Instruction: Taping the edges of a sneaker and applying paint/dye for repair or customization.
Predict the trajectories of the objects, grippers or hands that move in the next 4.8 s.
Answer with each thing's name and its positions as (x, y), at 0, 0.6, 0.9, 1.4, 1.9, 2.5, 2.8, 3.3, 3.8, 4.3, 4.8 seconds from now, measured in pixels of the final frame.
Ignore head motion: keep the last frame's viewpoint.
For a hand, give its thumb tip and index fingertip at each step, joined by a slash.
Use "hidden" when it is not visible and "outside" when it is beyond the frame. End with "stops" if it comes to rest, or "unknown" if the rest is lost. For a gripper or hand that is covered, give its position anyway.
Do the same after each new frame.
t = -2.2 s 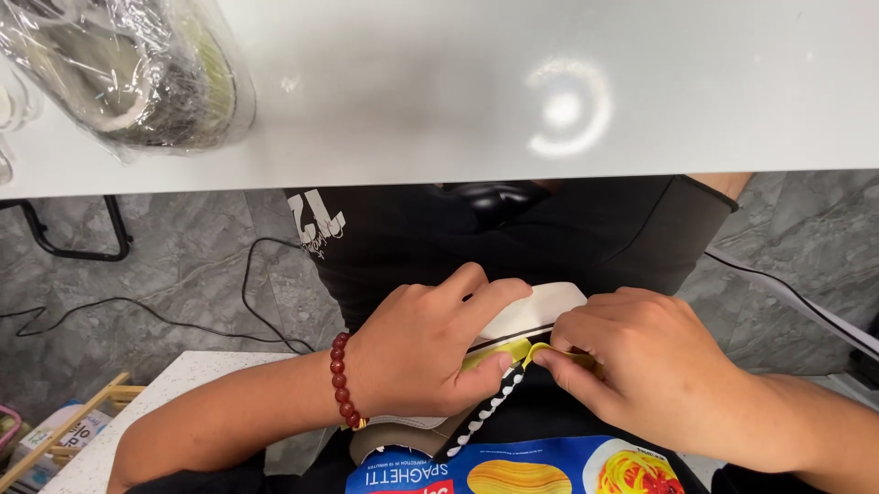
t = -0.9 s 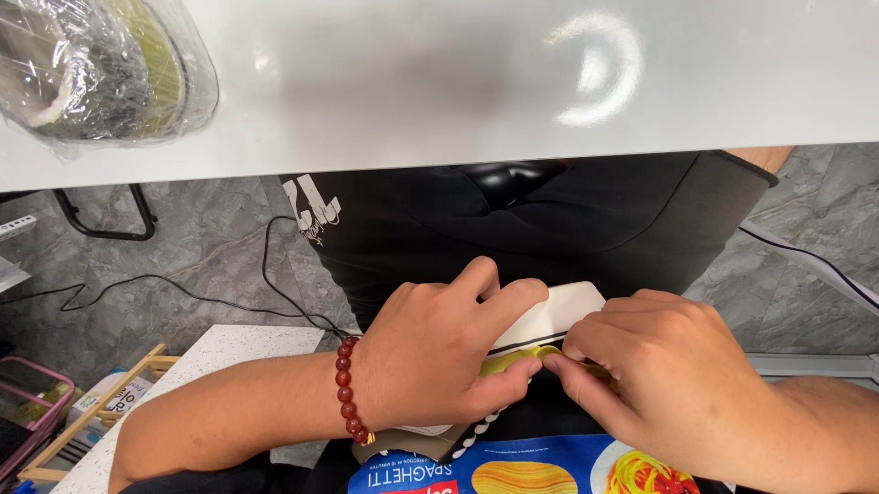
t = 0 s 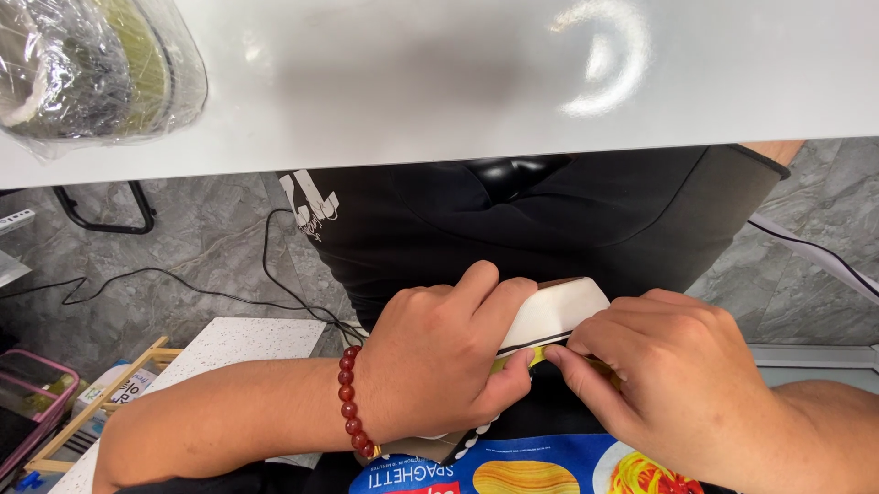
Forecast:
black and olive sneaker with white laces: (488, 373) (488, 374) (479, 380) (466, 384) (465, 382) (473, 381) (469, 378) (462, 372) (454, 371) (456, 391) (451, 395)
yellow masking tape roll: (612, 370) (618, 367) (639, 389) (609, 348) (612, 345) (648, 387) (641, 393) (642, 390) (642, 367) (660, 382) (653, 385)
left hand: (529, 362)/(526, 291) (529, 353)/(523, 290) (526, 355)/(521, 295) (530, 341)/(504, 297) (527, 338)/(505, 296) (536, 345)/(546, 289) (529, 341)/(571, 284) (546, 341)/(555, 297) (535, 329)/(553, 286) (522, 367)/(565, 303) (521, 360)/(552, 313)
right hand: (555, 359)/(588, 365) (560, 353)/(591, 356) (558, 343)/(600, 350) (573, 345)/(591, 331) (588, 348)/(602, 330) (584, 339)/(603, 339) (594, 338)/(608, 346) (579, 339)/(603, 347) (582, 337)/(603, 317) (582, 381)/(602, 340) (590, 367)/(608, 352)

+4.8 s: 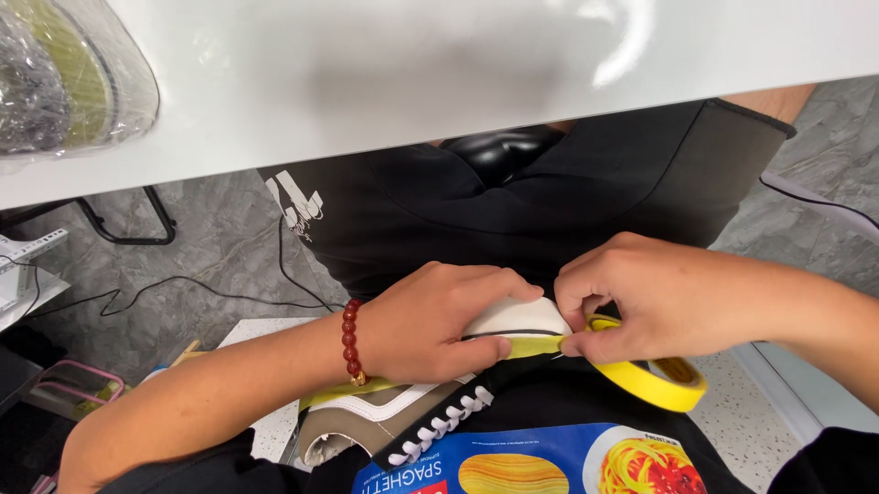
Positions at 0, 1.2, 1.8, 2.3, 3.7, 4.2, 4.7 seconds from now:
black and olive sneaker with white laces: (433, 388) (419, 384) (416, 397) (421, 396) (425, 401) (427, 393) (421, 392)
yellow masking tape roll: (643, 365) (645, 371) (628, 400) (626, 398) (615, 378) (608, 368) (602, 359)
left hand: (501, 348)/(532, 298) (522, 337)/(525, 315) (528, 374)/(521, 340) (540, 380)/(527, 342) (537, 368)/(520, 336) (531, 353)/(523, 325) (506, 375)/(537, 317)
right hand: (577, 350)/(596, 334) (556, 339)/(573, 343) (552, 371)/(563, 369) (559, 378)/(558, 369) (565, 376)/(570, 366) (564, 387)/(568, 379) (584, 358)/(594, 353)

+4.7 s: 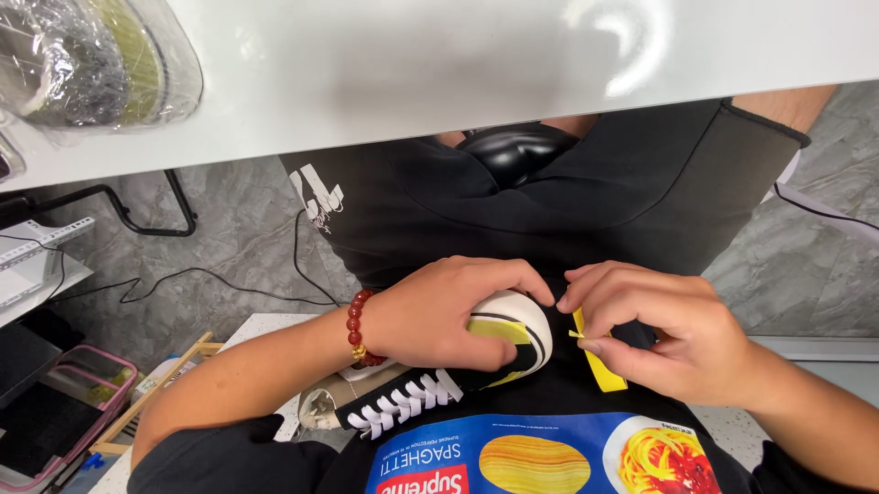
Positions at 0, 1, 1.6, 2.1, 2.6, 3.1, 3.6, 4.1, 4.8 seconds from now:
black and olive sneaker with white laces: (429, 370) (426, 334) (453, 306) (453, 299) (444, 294) (444, 299) (446, 288) (427, 281) (424, 275)
yellow masking tape roll: (604, 346) (598, 333) (614, 320) (559, 327) (516, 335) (555, 361) (532, 339) (520, 309) (527, 268)
left hand: (511, 357)/(543, 305) (468, 255)/(505, 211) (438, 224)/(465, 181) (503, 306)/(496, 263) (476, 298)/(468, 285) (460, 286)/(459, 277) (438, 251)/(434, 241) (397, 234)/(396, 232) (376, 214)/(374, 211)
right hand: (588, 344)/(597, 340) (592, 287)/(600, 286) (574, 251)/(573, 244) (519, 286)/(546, 220) (510, 327)/(509, 277) (535, 300)/(517, 267) (517, 298)/(483, 279) (512, 270)/(489, 252) (522, 242)/(497, 237)

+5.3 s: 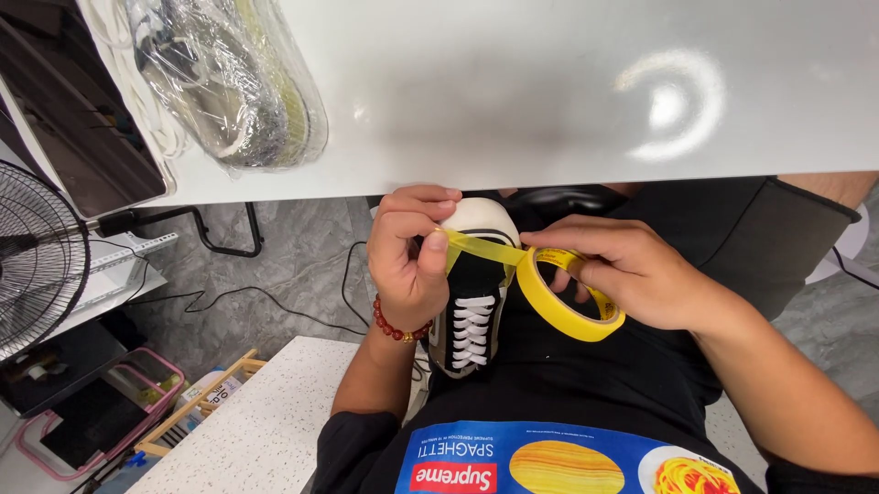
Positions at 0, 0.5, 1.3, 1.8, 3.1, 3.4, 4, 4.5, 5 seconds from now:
yellow masking tape roll: (570, 291) (527, 289) (570, 283) (569, 283) (558, 292) (549, 291) (552, 289) (544, 294) (543, 295)
left hand: (442, 228)/(438, 227) (455, 227)/(444, 225) (459, 214)/(447, 216) (459, 217)/(450, 219) (453, 219)/(443, 225) (453, 213)/(444, 218) (446, 216)/(438, 219) (447, 223)/(438, 226) (447, 229)/(435, 231)
right hand: (580, 272)/(527, 234) (511, 292)/(528, 256) (528, 248)/(530, 248) (530, 251)/(530, 253) (518, 251)/(521, 257) stops

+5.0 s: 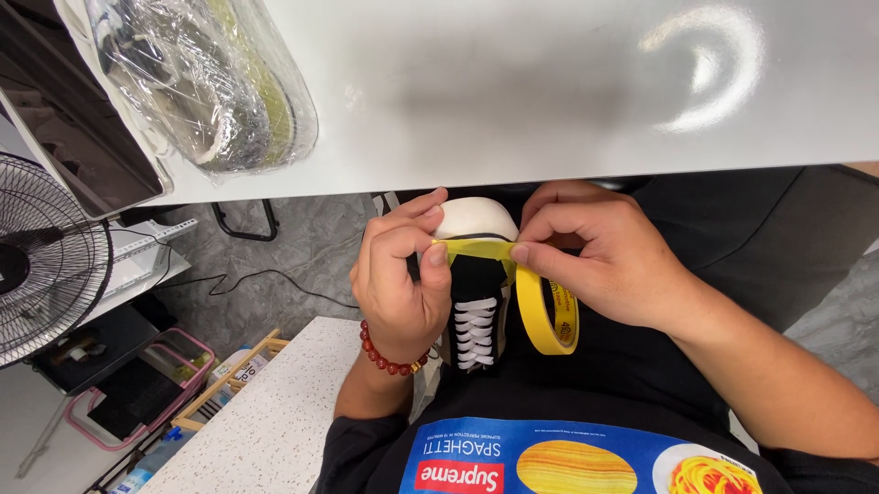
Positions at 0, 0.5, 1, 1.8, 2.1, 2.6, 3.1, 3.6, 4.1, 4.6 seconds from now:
black and olive sneaker with white laces: (475, 284) (477, 282) (477, 283) (476, 287) (475, 287) (459, 293) (462, 293) (463, 290) (457, 288) (447, 292)
yellow masking tape roll: (547, 299) (542, 295) (538, 295) (554, 296) (565, 303) (532, 295) (523, 298) (530, 298) (518, 316) (740, 19)
left hand: (440, 235)/(429, 237) (438, 220)/(432, 225) (442, 226)/(436, 224) (443, 228)/(438, 229) (444, 227)/(439, 230) (488, 256)/(419, 181) (489, 252)/(443, 213) (475, 247)/(442, 210) (477, 243)/(432, 202) (470, 255)/(422, 207)
right hand: (518, 252)/(520, 255) (515, 248)/(519, 251) (518, 250)/(521, 249) (521, 259)/(504, 218) (523, 265)/(503, 220) (502, 266)/(507, 248) (500, 267)/(508, 258) (501, 276)/(507, 271) (500, 296)/(512, 296) (830, 30)/(831, 12)

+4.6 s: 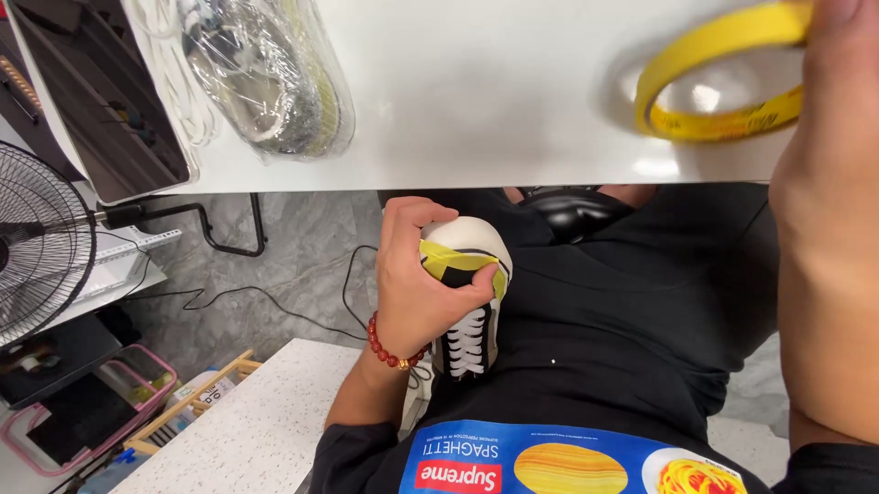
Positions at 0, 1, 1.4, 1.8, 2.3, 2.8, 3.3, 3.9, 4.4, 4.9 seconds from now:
black and olive sneaker with white laces: (464, 296) (527, 298) (531, 304) (532, 305) (533, 299) (534, 290) (538, 307) (544, 312) (545, 311) (555, 314)
yellow masking tape roll: (728, 74) (727, 39) stops
left hand: (486, 264)/(448, 214) (511, 255)/(502, 195) (518, 272)/(517, 201) (496, 263)/(518, 206) (493, 262)/(513, 193) (506, 248)/(521, 190) (519, 264)/(528, 221) (526, 267)/(537, 229) (508, 290)/(533, 214) (527, 307)/(533, 228)
right hand: (799, 88)/(800, 74) (554, 259)/(545, 191) (550, 257)/(548, 201) (535, 257)/(561, 198) (539, 256)/(563, 192) (551, 238)/(566, 168) (550, 256)/(549, 190) (554, 272)/(559, 194) (541, 294)/(571, 189) (561, 278)/(574, 197)

